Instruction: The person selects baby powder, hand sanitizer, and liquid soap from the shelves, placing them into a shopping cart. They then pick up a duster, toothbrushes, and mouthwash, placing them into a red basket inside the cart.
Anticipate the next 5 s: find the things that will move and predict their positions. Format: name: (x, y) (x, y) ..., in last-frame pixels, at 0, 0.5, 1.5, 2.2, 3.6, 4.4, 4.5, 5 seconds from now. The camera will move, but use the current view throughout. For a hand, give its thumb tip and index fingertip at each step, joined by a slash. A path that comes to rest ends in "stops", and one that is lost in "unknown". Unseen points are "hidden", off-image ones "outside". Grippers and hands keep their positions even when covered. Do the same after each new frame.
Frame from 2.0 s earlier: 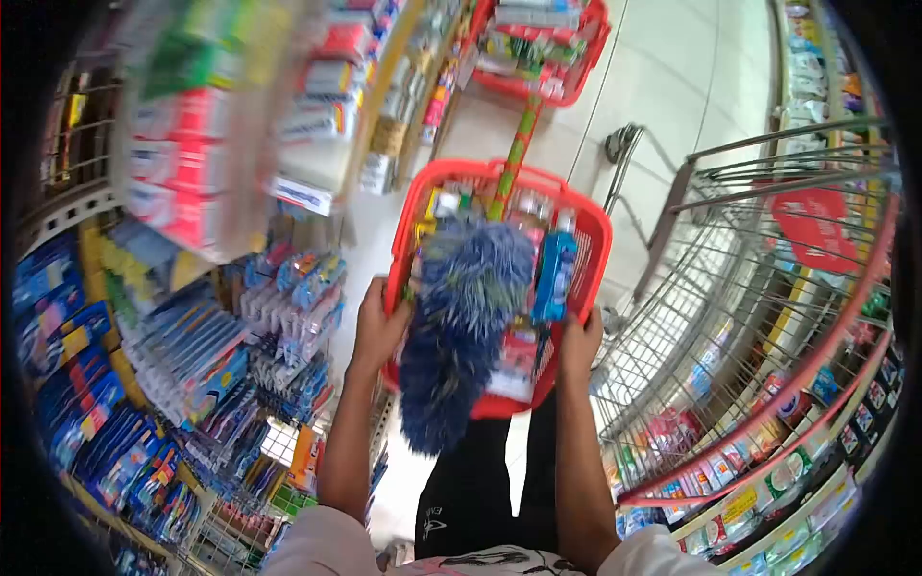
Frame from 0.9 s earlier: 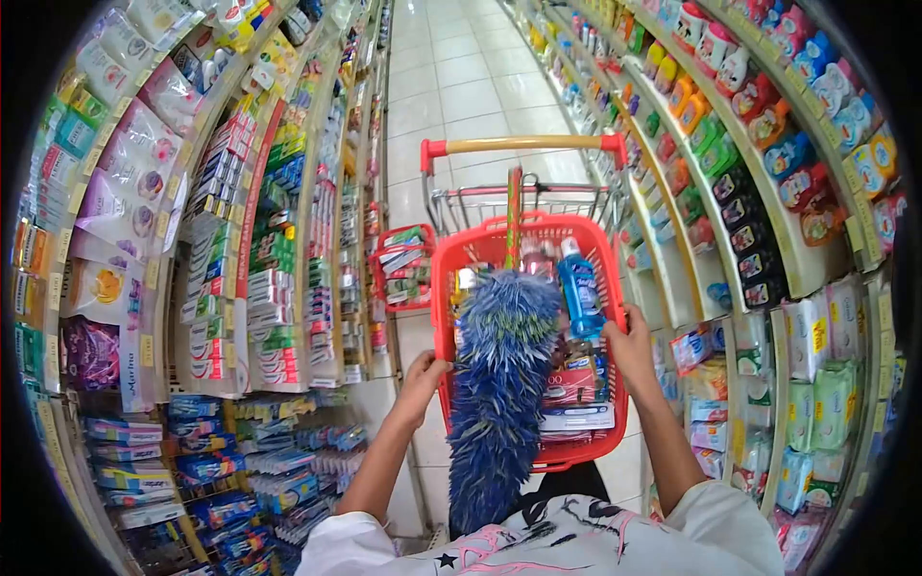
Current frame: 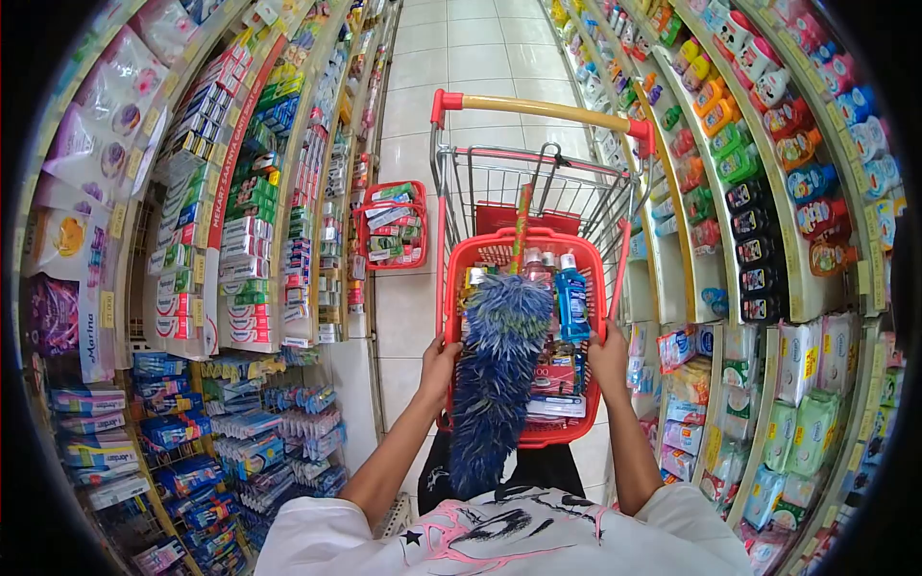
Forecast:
red shopping basket: (524, 338) (515, 338) (520, 337) (422, 440) stops
blue fluffy duster: (497, 367) (497, 367) (497, 367) (483, 389) (422, 175) (422, 175) (422, 175) (367, 202)
red-trimmed wire shopping cart: (536, 252) (536, 252) (536, 252) (536, 252) (500, 371) (413, 426) stops
blue toothbrush in red-and-white pack: hidden hidden hidden hidden (517, 446) (433, 528) (431, 562) outside
left hand: (460, 347)/(459, 335) (466, 339)/(453, 323) (474, 314)/(463, 314) (493, 443)/(485, 401) (539, 487)/(525, 488) (439, 554)/(418, 543) outside outside
right hand: (594, 332)/(603, 320) (578, 335)/(582, 325) (564, 325)/(564, 321) (605, 322)/(590, 311) (576, 347)/(583, 303) (427, 565)/(423, 560) outside (452, 327)/(439, 302)

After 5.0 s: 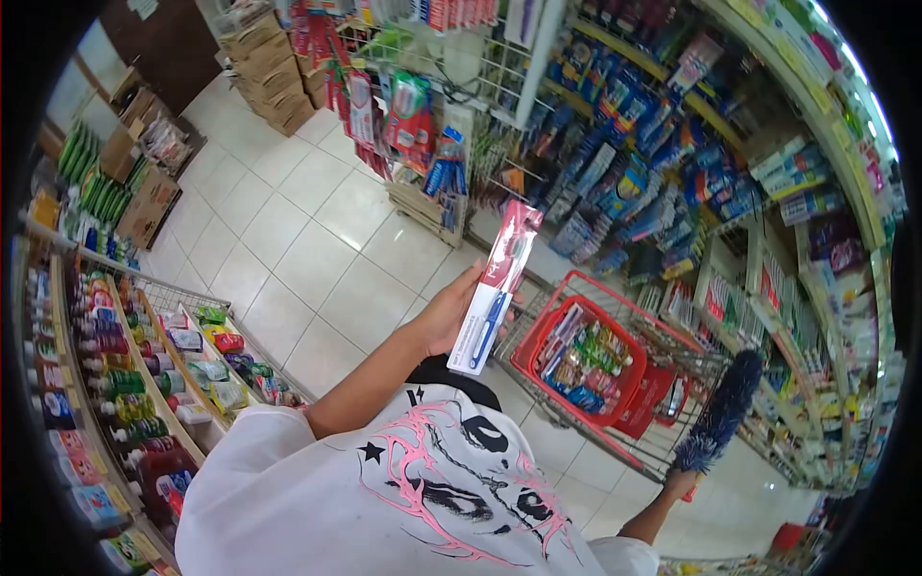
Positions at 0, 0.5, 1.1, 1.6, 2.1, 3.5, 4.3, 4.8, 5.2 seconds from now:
blue fluffy duster: (717, 415) (632, 325) (688, 455) (658, 469) (646, 478) (678, 472) (674, 461) (662, 460) (661, 457)
blue toothbrush in red-and-white pack: (494, 288) (509, 314) outside outside outside hidden outside stops
blue toothbrush in red-and-white pack: hidden hidden hidden hidden hidden (566, 333) (476, 45) outside outside
left hand: (483, 266)/(515, 282) (515, 279)/(536, 311) outside outside outside (570, 337)/(563, 332) (471, 42)/(467, 30) outside outside
right hand: (687, 459)/(700, 459) (640, 438)/(656, 430) (671, 452)/(651, 459) (632, 455)/(609, 459) (619, 448)/(590, 454) (660, 489)/(663, 493) (640, 451)/(630, 460) (620, 436)/(610, 448) (614, 436)/(604, 447)

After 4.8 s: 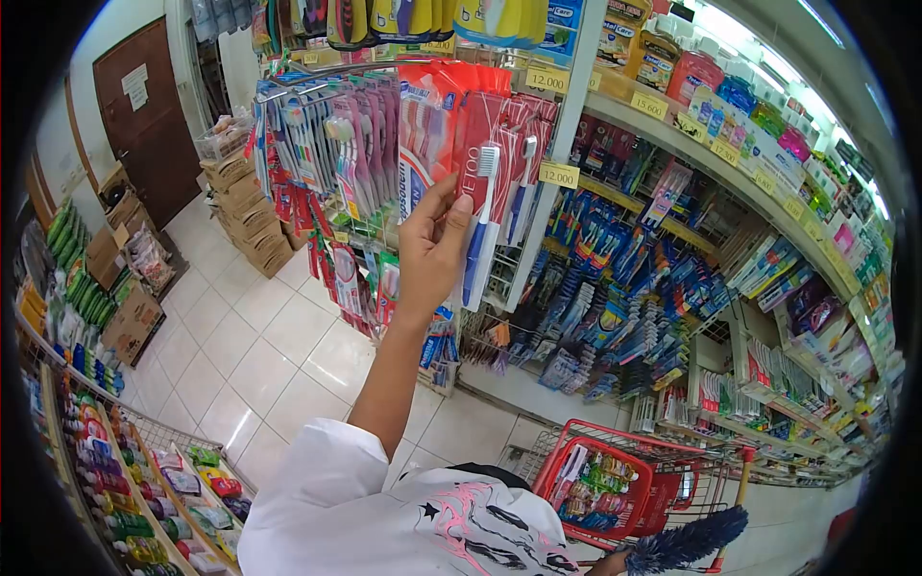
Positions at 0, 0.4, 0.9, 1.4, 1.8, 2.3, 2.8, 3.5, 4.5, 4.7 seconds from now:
blue fluffy duster: (684, 544) (680, 541) (683, 540) (689, 527) (695, 515) (700, 531) (690, 548) (669, 550) (685, 527) (703, 530)
blue toothbrush in red-and-white pack: (483, 202) (488, 218) (519, 181) (516, 188) (516, 188) (516, 188) (516, 188) (516, 188) hidden hidden
purple toothbrush in red-and-white pack: hidden hidden hidden hidden (590, 458) (578, 467) (605, 369) (473, 221) (501, 196) (501, 196)
left hand: (466, 200)/(463, 174) (476, 212)/(476, 188) (510, 181)/(505, 170) (518, 330)/(517, 327) (582, 484)/(588, 483) (574, 480)/(582, 481) (600, 393)/(595, 378) (476, 218)/(484, 217) (579, 471)/(579, 466) (578, 483)/(578, 469)
right hand: (639, 545)/(631, 556) (633, 546)/(626, 557) (632, 545)/(628, 555) (631, 545)/(627, 548) (626, 547)/(619, 551) (622, 572)/outside (617, 567)/(611, 567) (614, 553)/(605, 555) (607, 571)/(608, 574) outside

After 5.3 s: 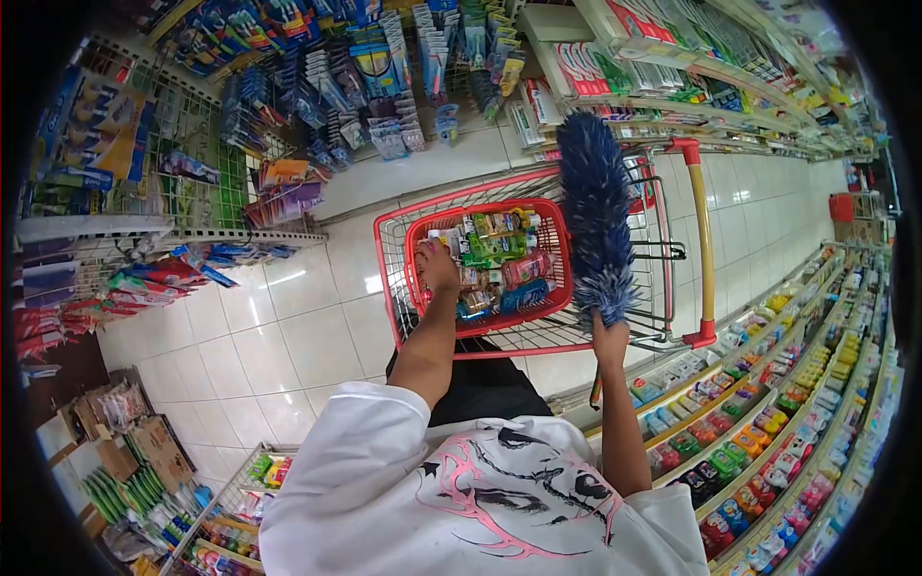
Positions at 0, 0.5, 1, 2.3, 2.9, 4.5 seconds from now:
blue fluffy duster: (598, 223) (709, 231) (758, 386) stops
magenta mouthwash bottle: (434, 256) (451, 268) (471, 289) hidden hidden hidden
left hand: (447, 263)/(433, 241) (462, 274)/(442, 251) (457, 285)/(441, 250) unknown
right hand: (598, 315)/(605, 309) (687, 309)/(710, 304) (472, 344)/(476, 292) unknown

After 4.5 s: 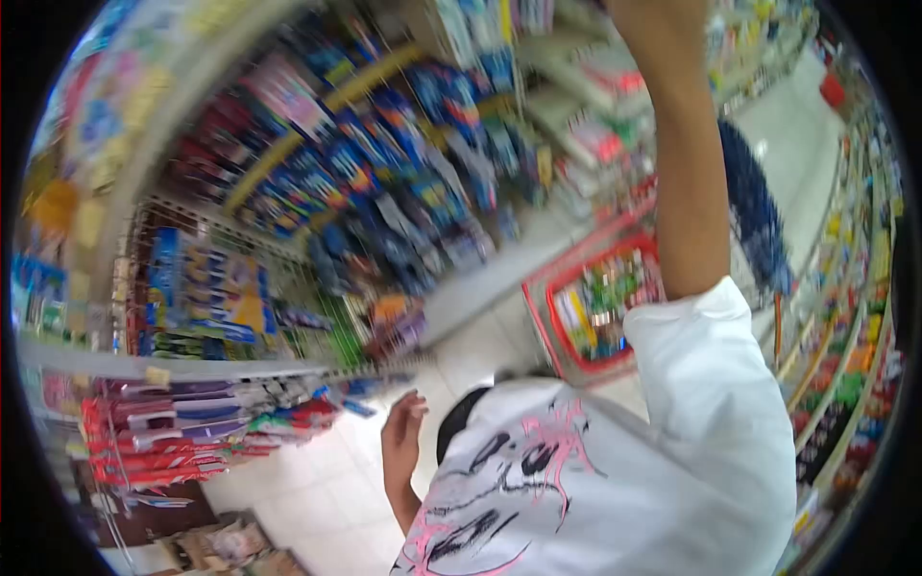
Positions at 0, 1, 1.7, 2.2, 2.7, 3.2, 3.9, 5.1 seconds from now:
light pink mouthwash bottle: hidden (641, 296) (404, 236) hidden hidden (70, 108) hidden hidden

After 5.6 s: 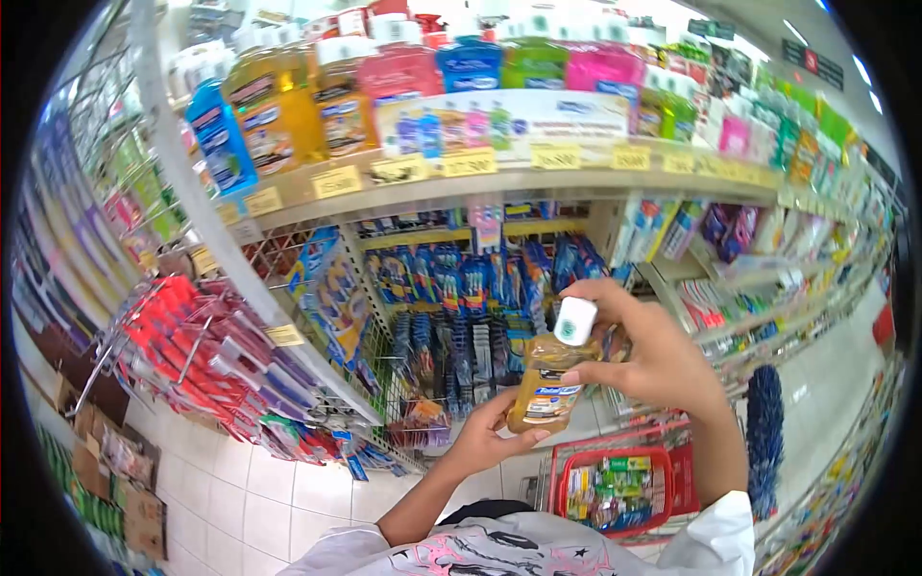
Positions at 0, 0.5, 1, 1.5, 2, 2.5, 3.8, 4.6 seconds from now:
amber mouthwash bottle: (552, 374) (266, 67) (305, 111) (311, 119) hidden hidden (339, 105) (339, 105)
green mouthwash bottle: hidden hidden hidden hidden hidden (615, 487) (571, 27) (543, 61)
left hand: (538, 432)/(531, 384) (472, 417)/(471, 380) (449, 421)/(447, 385) (474, 426)/(478, 395) (523, 443)/(533, 423) (576, 495)/(576, 485) (587, 457)/(594, 440) (545, 456)/(550, 441)
right hand: (577, 379)/(575, 288) outside (301, 86)/(317, 31) (305, 101)/(322, 43) (663, 256)/(678, 238) (627, 480)/(637, 489) outside (549, 72)/(572, 22)

